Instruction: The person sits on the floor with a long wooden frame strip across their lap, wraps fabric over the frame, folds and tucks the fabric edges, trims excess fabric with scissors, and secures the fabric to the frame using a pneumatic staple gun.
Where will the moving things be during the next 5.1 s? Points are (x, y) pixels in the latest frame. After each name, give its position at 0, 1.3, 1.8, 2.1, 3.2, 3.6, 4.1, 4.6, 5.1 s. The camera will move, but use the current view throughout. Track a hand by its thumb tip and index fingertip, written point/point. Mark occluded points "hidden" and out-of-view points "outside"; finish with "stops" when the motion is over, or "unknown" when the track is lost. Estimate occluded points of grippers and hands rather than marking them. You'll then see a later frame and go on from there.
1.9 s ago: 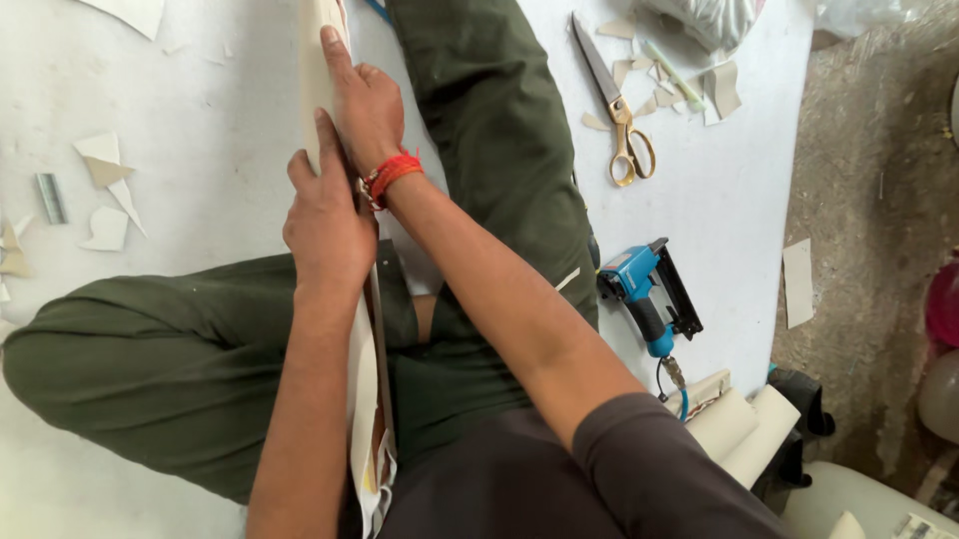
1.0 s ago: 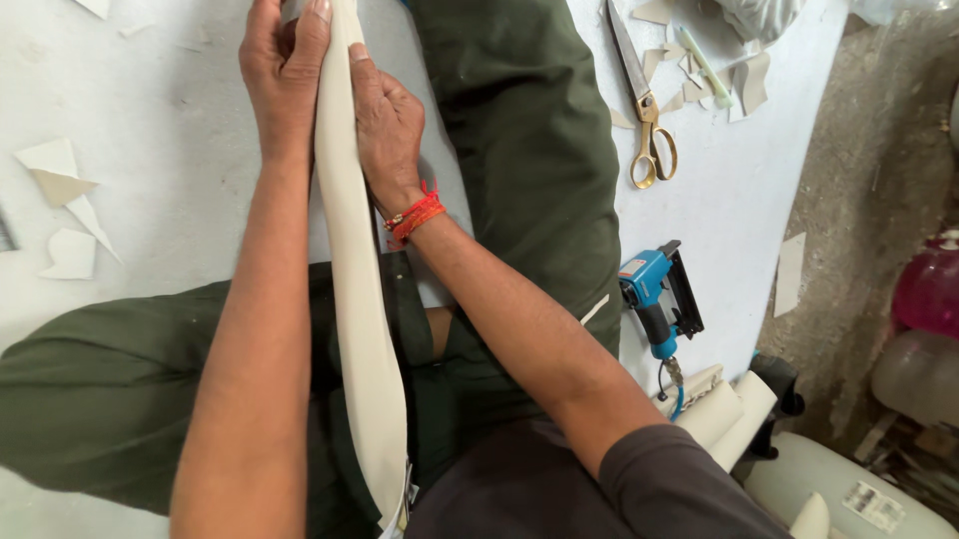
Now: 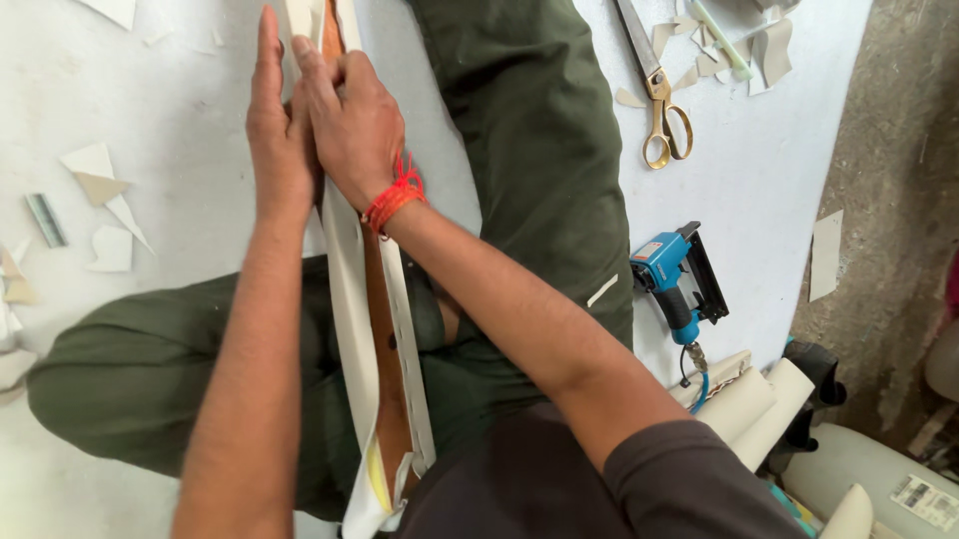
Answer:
long wooden strip wrapped in cream fabric: (357, 232) (342, 170) (355, 198) (353, 217) (534, 172) (507, 168) (514, 158) (508, 152) (507, 141)
blue pneumatic staple gun: (674, 279) (674, 279) (674, 279) (674, 279) (712, 210) (606, 179) (623, 141) (619, 147) (668, 130)
left hand: (310, 67)/(268, 8) outside (339, 87)/(299, 2) (324, 93)/(277, 3) (549, 130)/outside (535, 146)/(502, 3) (527, 147)/outside (521, 149)/outside (498, 141)/outside
right hand: (304, 29)/(326, 84) (347, 1)/(328, 54) (342, 22)/(324, 63) (319, 44)/(341, 69) (695, 256)/(724, 209) (629, 232)/(613, 160) (652, 197)/(649, 152) (657, 186)/(637, 114) (680, 180)/(691, 89)

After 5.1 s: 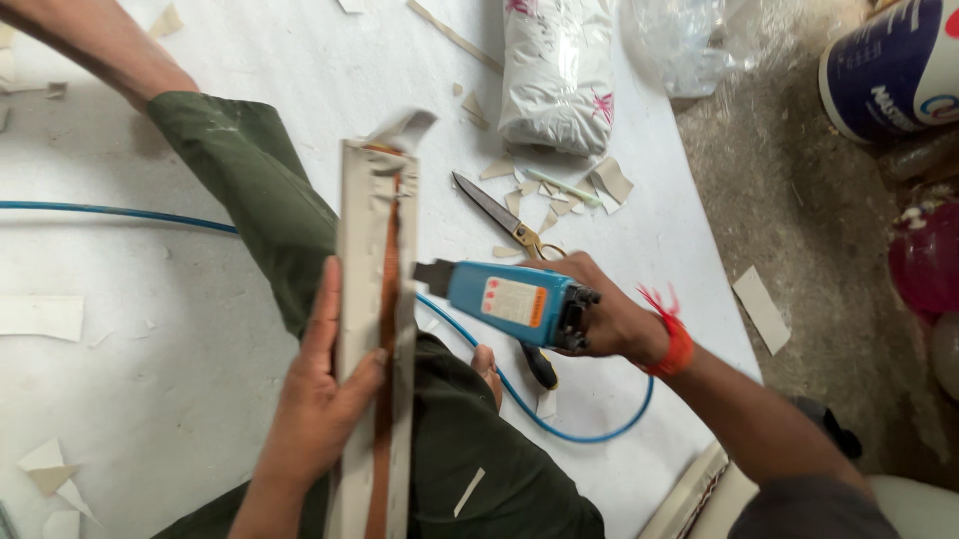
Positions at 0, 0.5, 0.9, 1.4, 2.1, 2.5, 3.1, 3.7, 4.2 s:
long wooden strip wrapped in cream fabric: (375, 359) (266, 452) (278, 481) (292, 468) (292, 480) (286, 470) (292, 470) (286, 475) (372, 458)
blue pneumatic staple gun: (509, 302) (556, 332) (570, 334) stops
left hand: (370, 359)/(319, 263) (226, 378)/(157, 335) (295, 506)/(223, 457) (311, 493)/(236, 449) (258, 470)/(217, 431) (200, 347)/(220, 311) (195, 315)/(212, 312) (255, 417)/(201, 368) (360, 454)/(325, 361)
right hand: (530, 341)/(505, 277) (568, 366)/(570, 321) (275, 411)/(278, 411) (265, 382)/(278, 394) (255, 367)/(272, 405) (257, 363)/(262, 404) (257, 362)/(271, 403) (230, 379)/(259, 409) (562, 376)/(594, 325)

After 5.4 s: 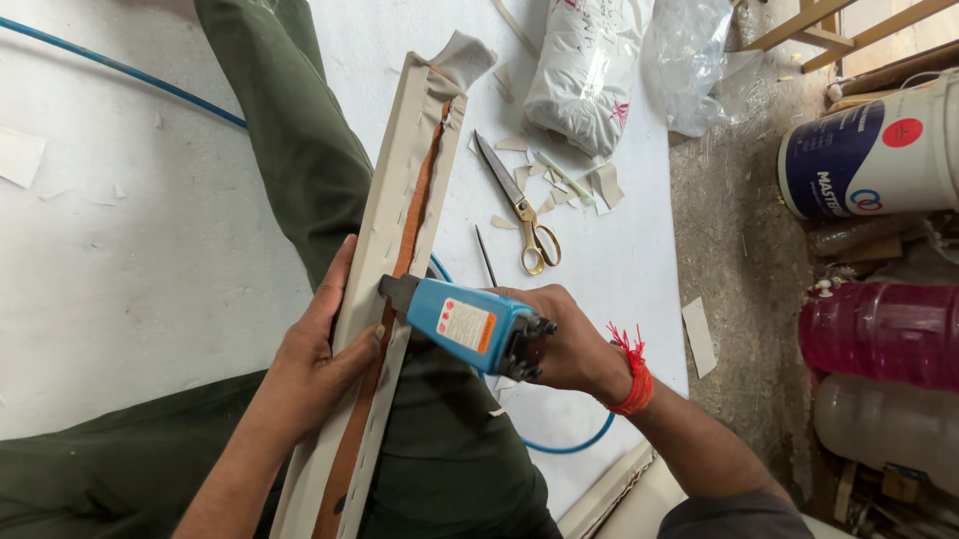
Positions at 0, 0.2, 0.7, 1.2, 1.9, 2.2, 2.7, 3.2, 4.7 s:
long wooden strip wrapped in cream fabric: (375, 311) (371, 316) (374, 314) (323, 302) (245, 381) (265, 393) (258, 401) (279, 395) (311, 353)
blue pneumatic staple gun: (468, 325) (466, 336) (459, 369) (553, 326) (565, 330) (575, 337) stops
left hand: (380, 334)/(347, 236) (384, 336)/(346, 237) (389, 336)/(350, 235) (322, 331)/(279, 245) (238, 390)/(189, 331) (271, 405)/(202, 352) (269, 495)/(210, 421) (293, 479)/(234, 412) (333, 472)/(301, 413)
right hand: (481, 365)/(468, 309) (494, 361)/(474, 295) (480, 398)/(462, 342) (541, 358)/(542, 324) (553, 362)/(590, 314) (507, 350)/(516, 321) (494, 307)/(513, 271) (497, 358)/(505, 335) (344, 325)/(318, 352)

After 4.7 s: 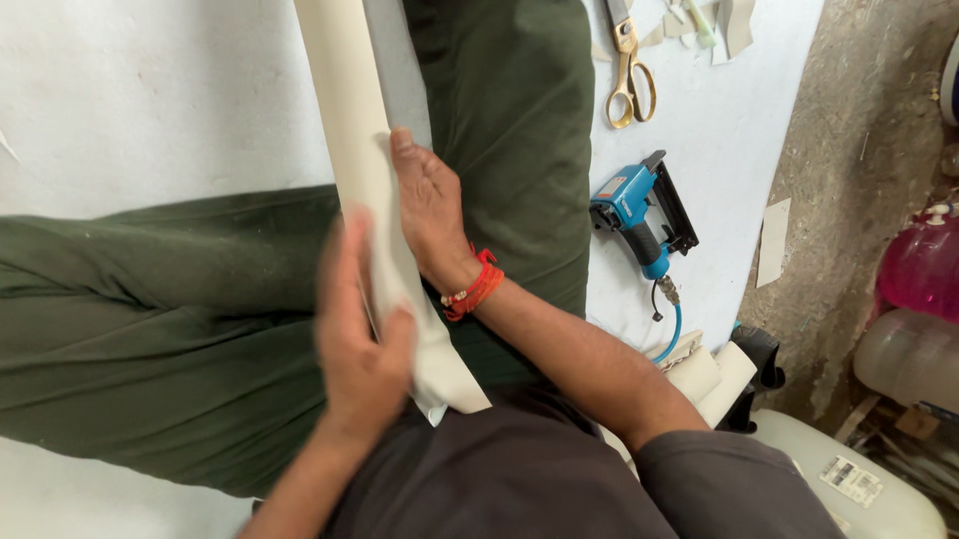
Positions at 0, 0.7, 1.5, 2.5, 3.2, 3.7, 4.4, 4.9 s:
long wooden strip wrapped in cream fabric: (364, 165) (358, 124) (299, 101) (309, 88) (308, 90) (306, 61) (301, 66) (290, 77)
left hand: (386, 290)/(355, 220) (327, 137)/(311, 80) (324, 203)/(307, 142) (262, 36)/(220, 0) outside (373, 151)/(268, 52) (322, 49)/outside (344, 168)/(271, 92)
right hand: (404, 135)/(371, 168) (405, 158)/(370, 185) (354, 166)/(322, 195) (358, 137)/(326, 170) (362, 146)/(346, 193) (380, 153)/(341, 163) (368, 157)/(337, 190) (349, 152)/(332, 186)

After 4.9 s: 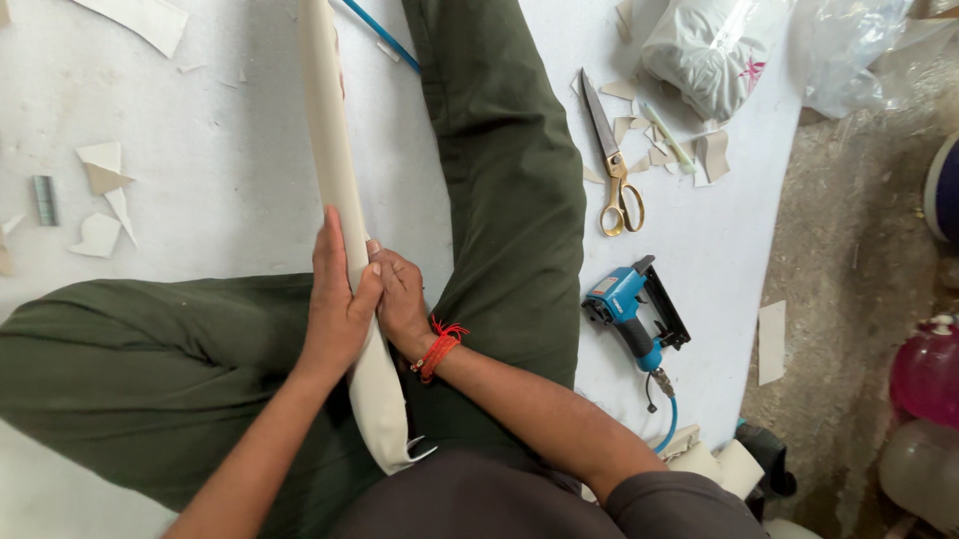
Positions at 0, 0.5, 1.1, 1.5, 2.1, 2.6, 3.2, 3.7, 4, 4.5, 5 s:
long wooden strip wrapped in cream fabric: (342, 195) (332, 197) (449, 244) (449, 245) (458, 248) (460, 238) (462, 236) (453, 234) (304, 222) (344, 248) (402, 245)
blue pneumatic staple gun: (635, 310) (635, 310) (633, 296) (673, 296) (511, 372) (510, 392) (521, 359) (573, 359) (649, 263) (639, 292) (639, 292)
left hand: (373, 265)/(325, 207) (342, 284)/(297, 217) (422, 317)/(413, 228) (432, 320)/(417, 230) (435, 330)/(423, 228) (442, 329)/(423, 230) (436, 334)/(425, 231) (426, 334)/(407, 238) (302, 243)/(248, 155) (320, 278)/(337, 246) (447, 370)/(394, 315)
right hand: (379, 250)/(361, 275) (339, 246)/(349, 276) (606, 321)/(656, 290) (652, 312)/(677, 278) (522, 411)/(498, 328) (539, 405)/(504, 334) (540, 395)/(516, 316) (586, 399)/(572, 314) (637, 287)/(658, 253) (511, 323)/(506, 292) (439, 331)/(414, 299)

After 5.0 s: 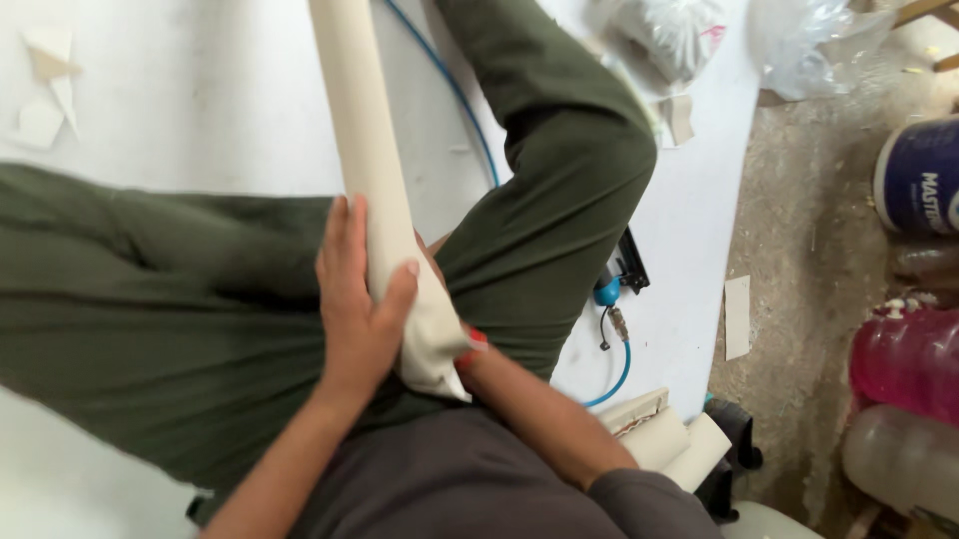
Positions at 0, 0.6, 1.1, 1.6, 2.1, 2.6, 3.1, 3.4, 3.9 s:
long wooden strip wrapped in cream fabric: (367, 142) (356, 142) (345, 165) (336, 82) (338, 106) (346, 112) (343, 118) (350, 134) (338, 126)
left hand: (407, 268)/(354, 201) (363, 279)/(341, 227) (366, 290)/(328, 242) (322, 137)/(307, 101) (374, 235)/(353, 186) (351, 225)/(359, 217) (326, 56)/(303, 47) (338, 106)/(321, 68) (348, 137)/(316, 91)
right hand: (404, 249)/(379, 221) (394, 236)/(366, 236) (384, 268)/(379, 254) (359, 140)/(355, 153) (374, 137)/(369, 158) (374, 111)/(371, 155) (372, 109)/(347, 139) (375, 117)/(344, 132) (356, 113)/(334, 140)

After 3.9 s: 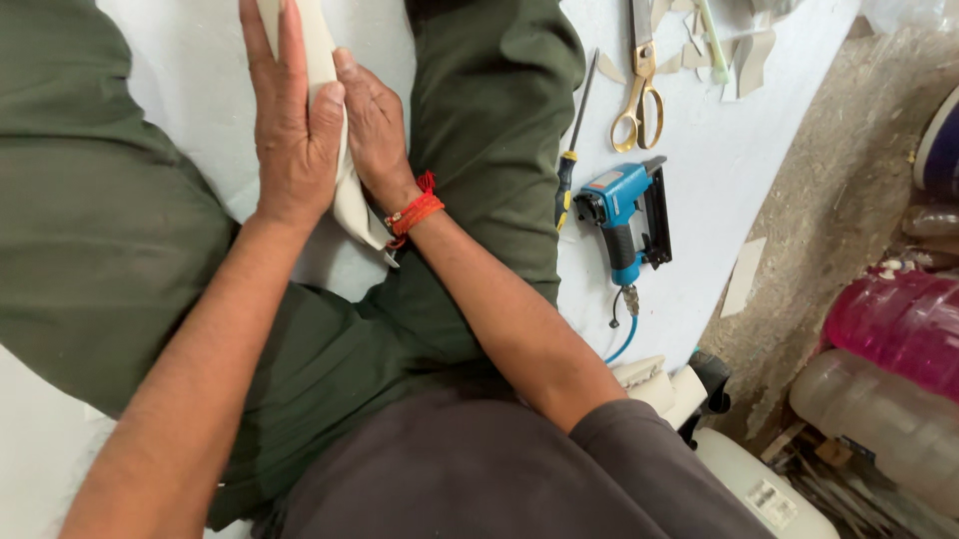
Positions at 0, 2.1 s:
long wooden strip wrapped in cream fabric: (319, 67) (298, 55)

